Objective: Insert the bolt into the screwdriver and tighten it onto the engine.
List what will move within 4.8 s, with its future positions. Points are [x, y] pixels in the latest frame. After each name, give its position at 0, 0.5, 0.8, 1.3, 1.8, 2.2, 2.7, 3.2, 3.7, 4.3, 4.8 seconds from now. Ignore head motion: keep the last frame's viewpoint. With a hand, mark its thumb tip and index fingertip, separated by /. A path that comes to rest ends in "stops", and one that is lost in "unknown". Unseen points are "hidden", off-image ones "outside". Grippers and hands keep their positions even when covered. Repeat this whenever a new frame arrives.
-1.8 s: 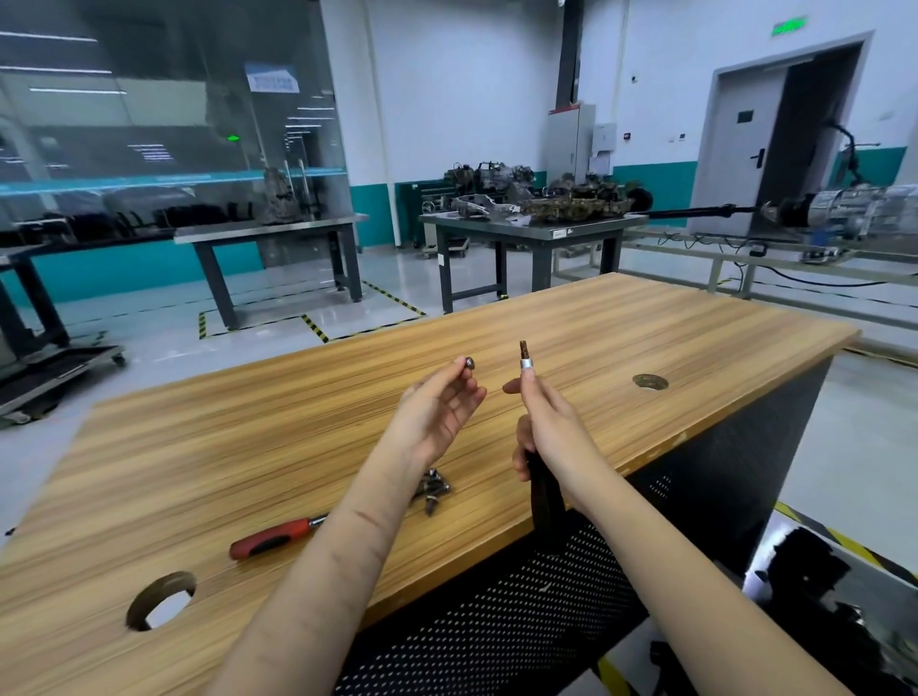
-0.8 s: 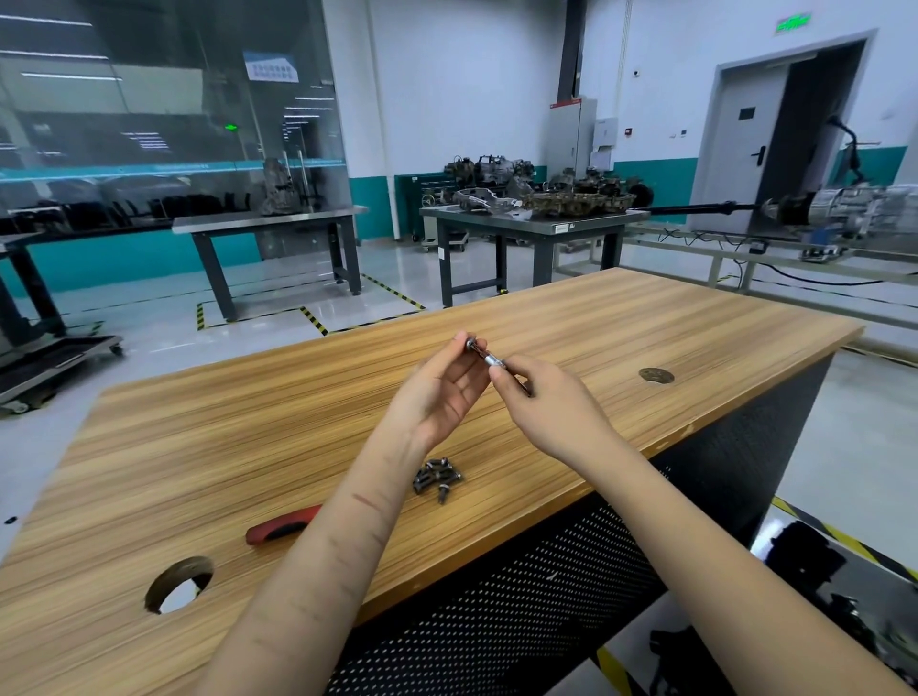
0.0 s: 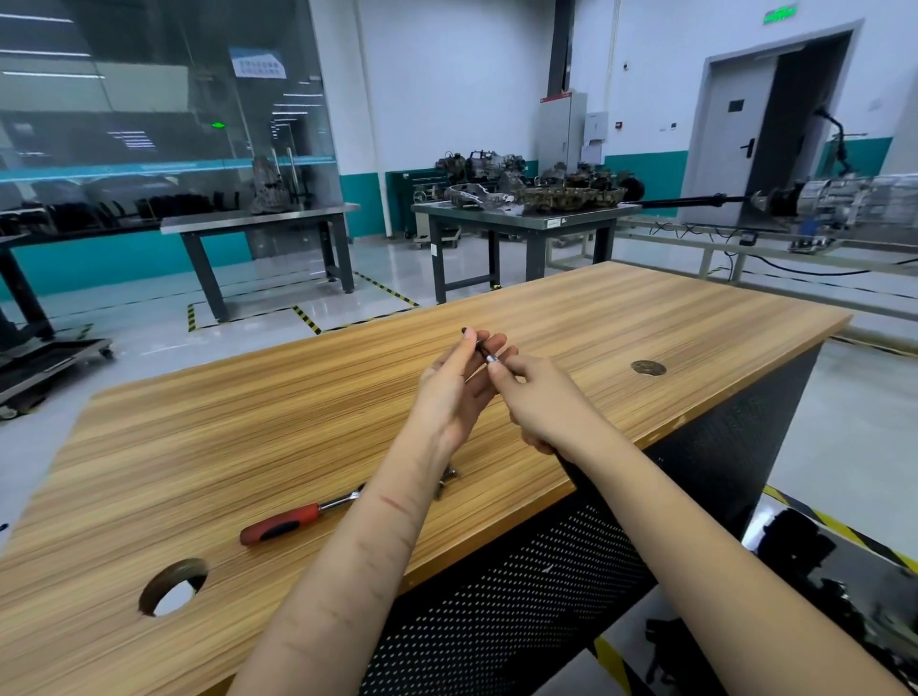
black-handled socket screwdriver: [552, 442] [826, 388] outside outside hidden hidden hidden hidden hidden hidden hidden
small metal bolt: [470, 337] [822, 228] outside hidden hidden hidden hidden hidden hidden hidden hidden
left hand: [476, 329]/[491, 335] [824, 218]/[855, 221] outside unknown
right hand: [487, 358]/[479, 380] [820, 285]/[799, 310] outside outside unknown

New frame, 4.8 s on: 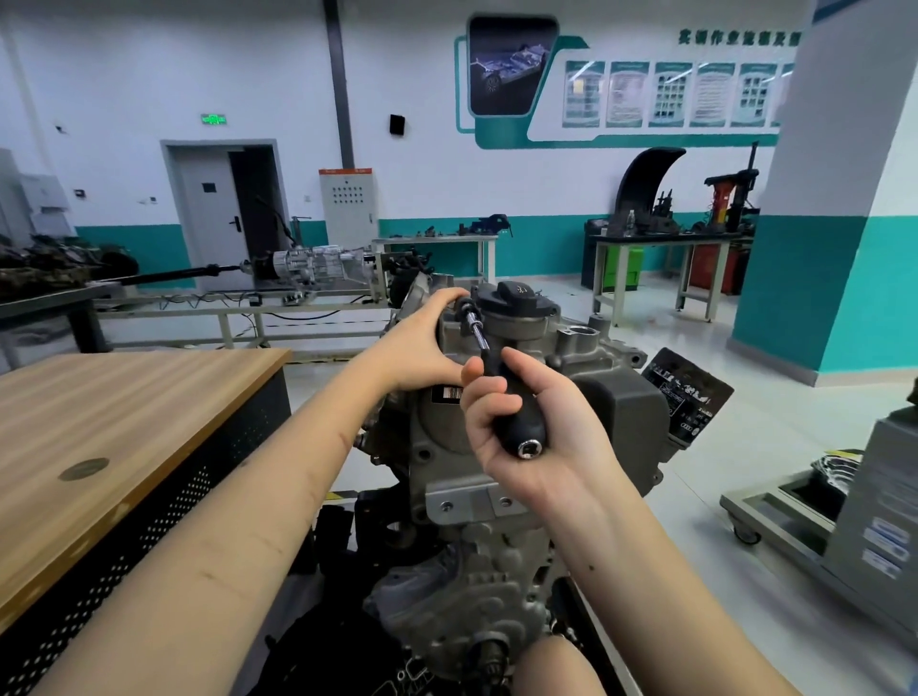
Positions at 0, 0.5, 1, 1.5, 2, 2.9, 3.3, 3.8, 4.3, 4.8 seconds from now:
black-handled socket screwdriver: [495, 369] [495, 385] [497, 385] [503, 386] [494, 383] [503, 380] [506, 371] [501, 375] [500, 383] [503, 386]
left hand: [475, 367]/[472, 287] [474, 379]/[450, 324] [500, 372]/[482, 358] [478, 370]/[470, 345] [485, 368]/[473, 323] [484, 369]/[467, 327] [485, 377]/[471, 324] [491, 379]/[473, 322] [490, 373]/[472, 328] [486, 373]/[473, 328]
right hand: [489, 347]/[471, 361] [473, 369]/[476, 385] [479, 368]/[469, 381] [492, 365]/[475, 390] [464, 355]/[459, 365] [482, 353]/[483, 371] [493, 335]/[481, 369] [482, 340]/[472, 368] [471, 354]/[467, 372] [475, 361]/[471, 372]

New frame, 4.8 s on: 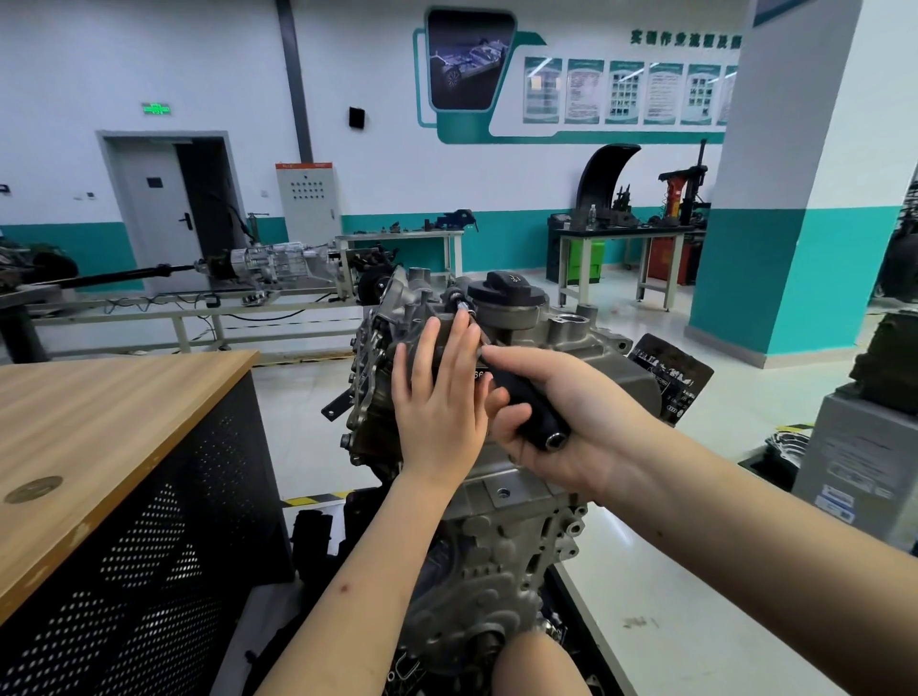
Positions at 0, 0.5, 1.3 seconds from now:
right hand: [475, 351]/[472, 362] [481, 351]/[473, 368] [496, 343]/[472, 372]

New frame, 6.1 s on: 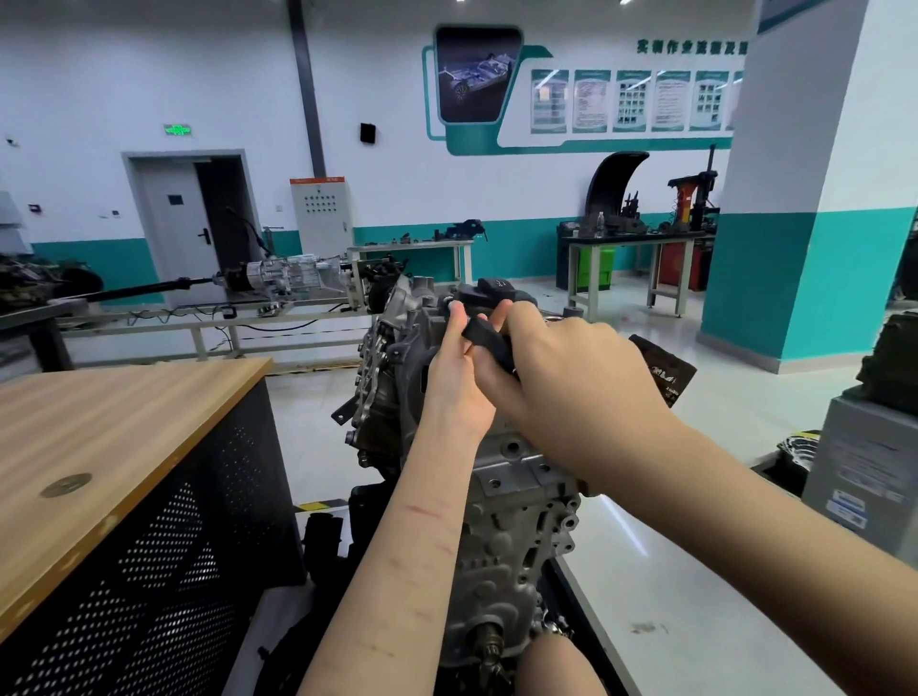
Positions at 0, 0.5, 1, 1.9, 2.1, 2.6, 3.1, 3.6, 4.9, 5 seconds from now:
black-handled socket screwdriver: [485, 336] [482, 351] [474, 363] [473, 388] [487, 388] [489, 368] [487, 361] [486, 357] [482, 340] [476, 342]
right hand: [469, 323]/[509, 332] [465, 361]/[481, 330] [491, 449]/[469, 393] [466, 431]/[478, 468] [482, 408]/[481, 452] [481, 372]/[480, 416] [482, 362]/[481, 394] [479, 354]/[479, 382] [470, 334]/[463, 341] [462, 341]/[454, 342]

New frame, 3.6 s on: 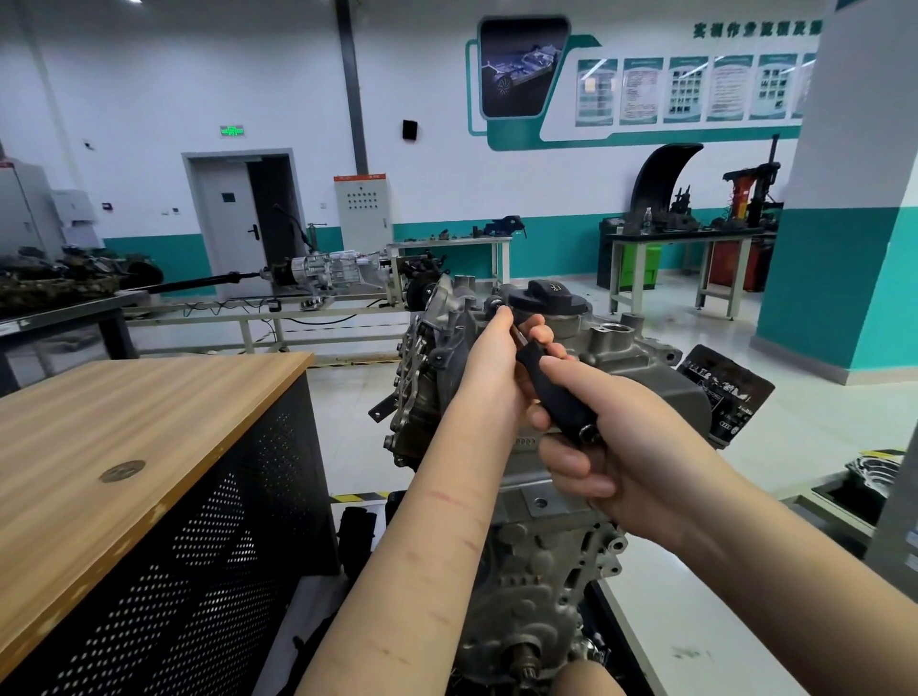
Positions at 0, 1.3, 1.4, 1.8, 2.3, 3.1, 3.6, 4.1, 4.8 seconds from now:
black-handled socket screwdriver: [539, 367] [536, 349] [529, 351] [547, 341] [542, 343] [534, 407] [95, 471] outside outside
left hand: [509, 308]/[543, 326] [514, 310]/[543, 316] [512, 307]/[540, 312] [524, 306]/[562, 317] [521, 317]/[560, 321] [490, 315]/[518, 326] [31, 347]/[86, 366] outside outside
right hand: [534, 366]/[534, 398] [526, 344]/[518, 352] [517, 352]/[508, 352] [542, 341]/[537, 370] [533, 363]/[531, 359] [519, 464]/[527, 389] [59, 521]/[49, 513] outside outside

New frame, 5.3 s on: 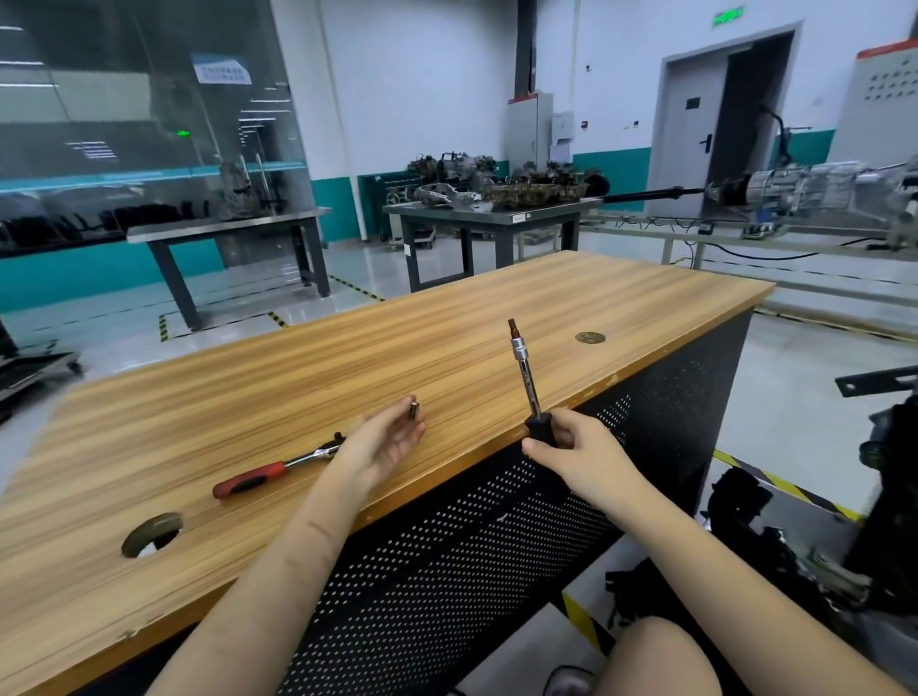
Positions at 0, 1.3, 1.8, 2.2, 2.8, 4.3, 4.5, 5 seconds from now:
black-handled socket screwdriver: [538, 416] [535, 444] [537, 451] [542, 444] [544, 437] outside outside outside
small metal bolt: [413, 406] [455, 383] [458, 386] [459, 377] [463, 373] outside outside outside
left hand: [413, 406]/[416, 402] [458, 389]/[464, 368] [455, 388]/[460, 365] [458, 378]/[461, 374] [464, 364]/[474, 370] outside outside outside
right hand: [518, 438]/[512, 423] [521, 453]/[533, 468] [525, 459]/[539, 476] [529, 449]/[539, 458] [535, 440]/[549, 452] outside outside outside

